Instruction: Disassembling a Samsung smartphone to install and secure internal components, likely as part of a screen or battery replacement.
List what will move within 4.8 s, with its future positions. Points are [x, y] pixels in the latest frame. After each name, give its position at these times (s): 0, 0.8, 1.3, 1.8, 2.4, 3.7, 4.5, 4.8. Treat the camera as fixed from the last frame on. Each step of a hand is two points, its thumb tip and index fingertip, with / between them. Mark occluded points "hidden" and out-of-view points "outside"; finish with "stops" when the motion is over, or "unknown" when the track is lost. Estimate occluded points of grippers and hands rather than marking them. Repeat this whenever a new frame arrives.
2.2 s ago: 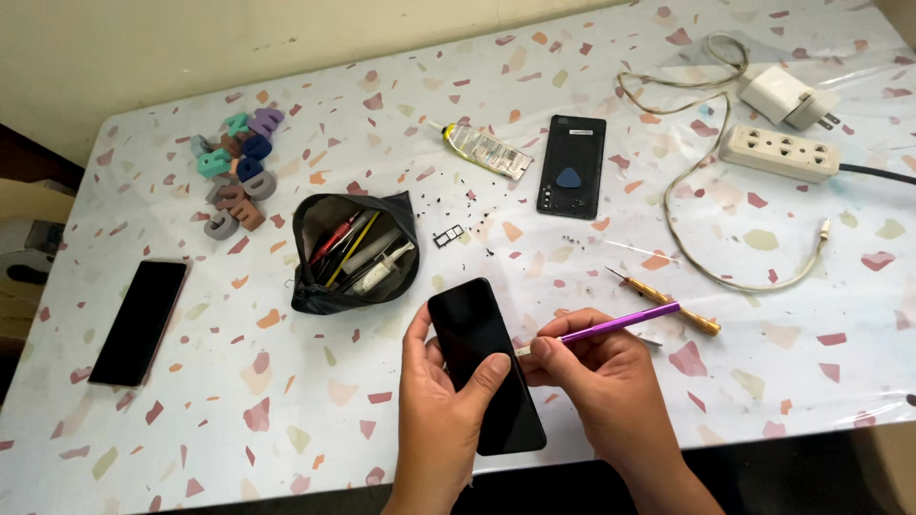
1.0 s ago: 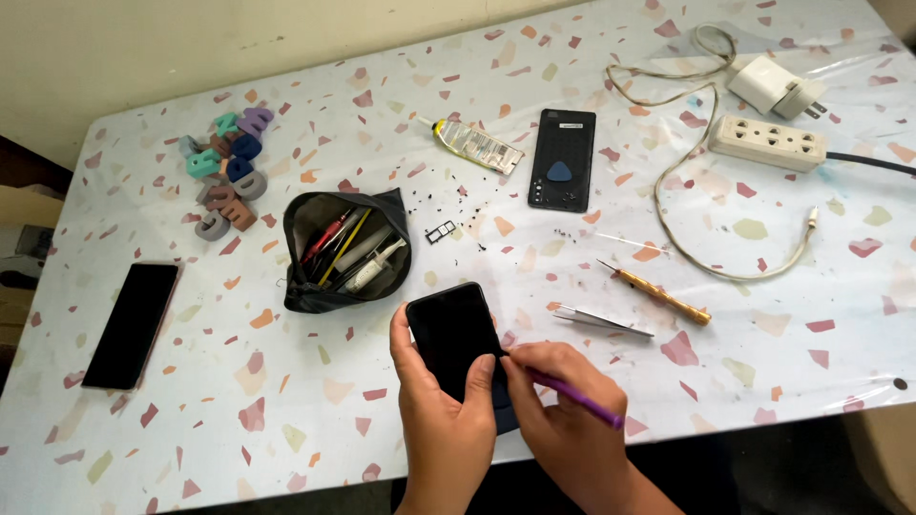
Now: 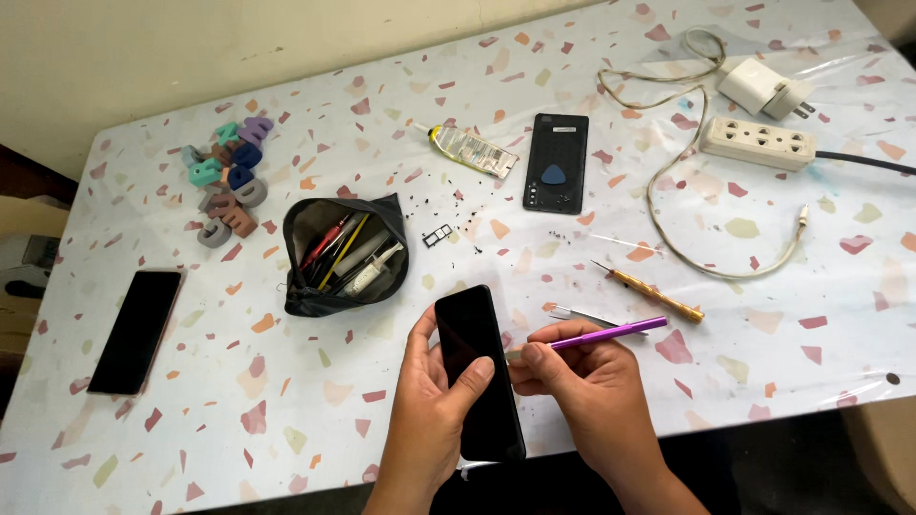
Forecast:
black smartphone with no back cover: [479, 373] [465, 369] [467, 353] [447, 355] [428, 347] [411, 360] [406, 375] [402, 378]
purple-handled craft knife: [590, 338] [584, 358] [580, 418] [577, 420] [548, 395] [546, 375] [352, 269] [356, 263]
left hand: [488, 361]/[440, 303] [484, 365]/[409, 310] [492, 364]/[407, 292] [462, 374]/[393, 299] [442, 356]/[388, 292] [384, 359]/[356, 302] [375, 374]/[353, 316] [376, 374]/[348, 319]
right hand: [528, 347]/[529, 346] [515, 357]/[525, 352] [514, 374]/[517, 356] [497, 384]/[500, 365] [472, 374]/[468, 360] [461, 374]/[461, 358] [390, 231]/[387, 247] [374, 195]/[345, 195]

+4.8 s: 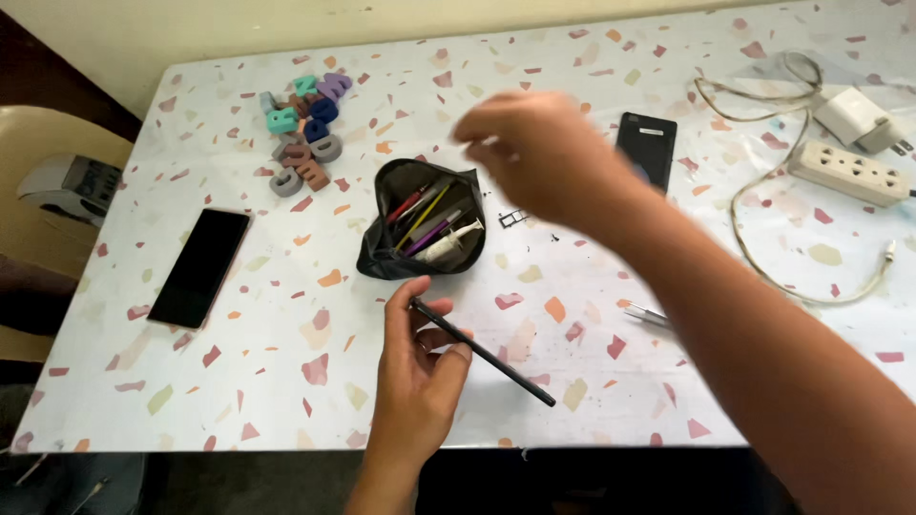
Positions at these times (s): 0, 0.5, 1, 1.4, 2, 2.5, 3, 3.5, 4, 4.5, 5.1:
black smartphone with no back cover: [482, 352] [483, 333] [492, 338] [533, 316] [537, 312] [547, 316] [537, 316] [513, 310] [542, 319] [601, 343] [614, 329]
left hand: [459, 343]/[432, 286] [480, 340]/[448, 279] [508, 351]/[461, 276] [533, 317]/[491, 243] [542, 321]/[501, 247] [546, 317]/[514, 243] [523, 302]/[498, 234] [487, 295]/[469, 244] [498, 301]/[497, 259] [542, 321]/[571, 324] [556, 322]/[533, 316]
right hand: [483, 166]/[451, 162] [524, 356]/[518, 360] [545, 348]/[586, 369] [570, 317]/[577, 340] [580, 334]/[577, 339] [603, 368]/[590, 370] [593, 378]/[575, 360] [582, 370]/[572, 357] [622, 387]/[608, 366] [696, 381]/[674, 384] [702, 332]/[675, 344]

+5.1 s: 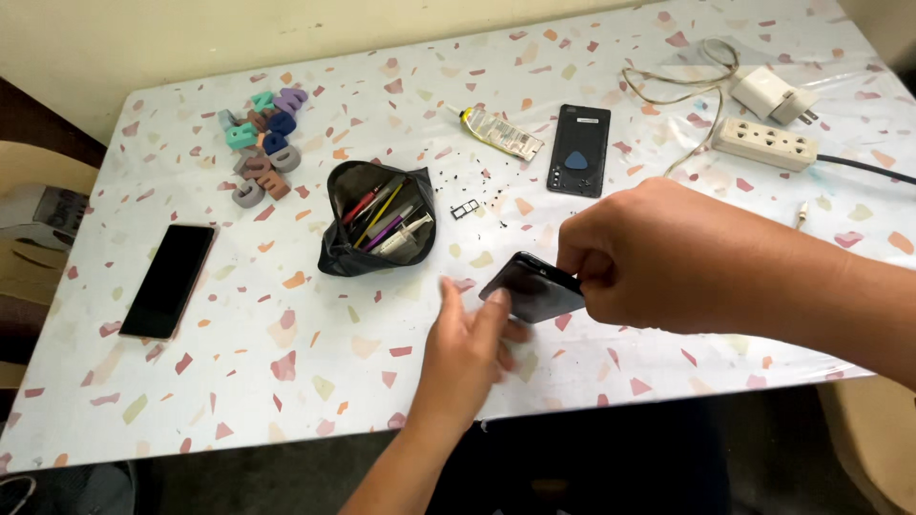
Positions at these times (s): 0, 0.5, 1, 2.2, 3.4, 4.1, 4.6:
black smartphone with no back cover: [537, 290] [527, 284] [519, 281] [515, 274] [525, 322] [544, 326] [530, 305]
left hand: [493, 293]/[482, 295] [540, 292]/[493, 213] [528, 283]/[489, 216] [536, 287]/[486, 220] [512, 364]/[506, 241] [197, 271]/[157, 249] [451, 309]/[444, 282]
right hand: [608, 284]/[590, 299] [586, 288]/[572, 303] [572, 293]/[537, 293] [553, 312]/[535, 293] [540, 351]/[519, 264] [530, 353]/[524, 267] [542, 318]/[512, 280]

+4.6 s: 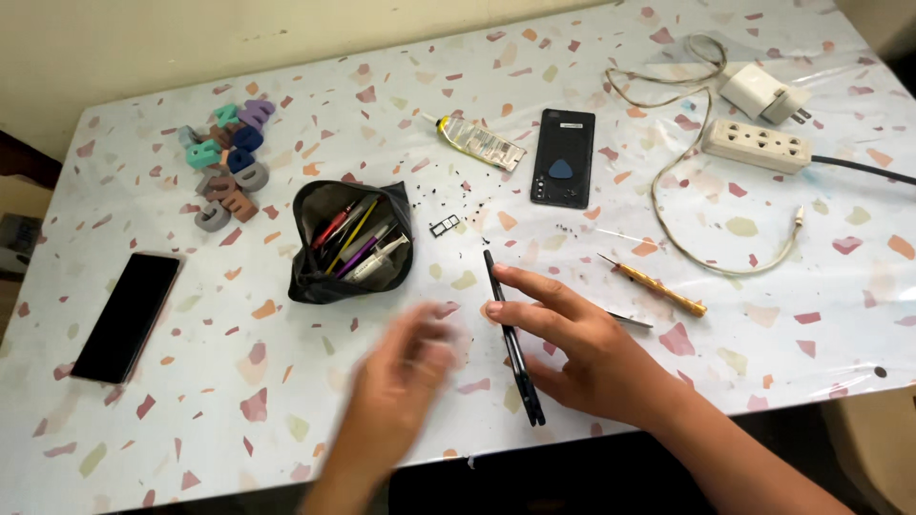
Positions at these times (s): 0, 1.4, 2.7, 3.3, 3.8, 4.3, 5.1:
black smartphone with no back cover: [512, 339] [511, 304] [519, 314] [524, 319] [519, 316] [508, 315] [484, 304]
left hand: [430, 343]/[423, 310] [536, 359]/[501, 263] [534, 387]/[479, 263] [531, 393]/[486, 268] [508, 386]/[479, 268] [447, 356]/[485, 271] [514, 360]/[486, 278]
right hand: [527, 351]/[492, 314] [526, 328]/[511, 271] [558, 313]/[551, 248] [567, 304]/[560, 266] [570, 304]/[560, 281] [576, 338]/[567, 301] [523, 381]/[525, 296]

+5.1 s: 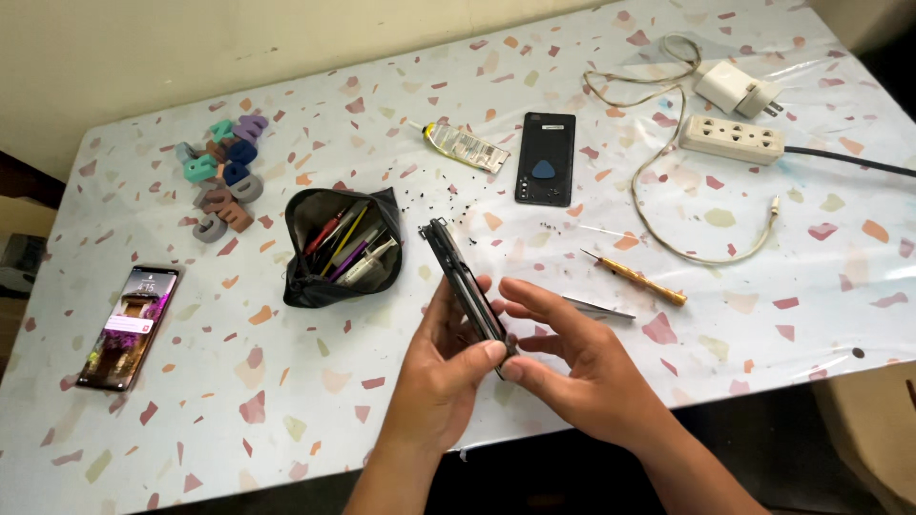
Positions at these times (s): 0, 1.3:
black smartphone with no back cover: [467, 296] [478, 323]
black plastic phone midframe: [477, 293] [526, 307]
left hand: [498, 348]/[470, 273] [465, 364]/[495, 302]
right hand: [505, 367]/[505, 286] [556, 377]/[543, 315]

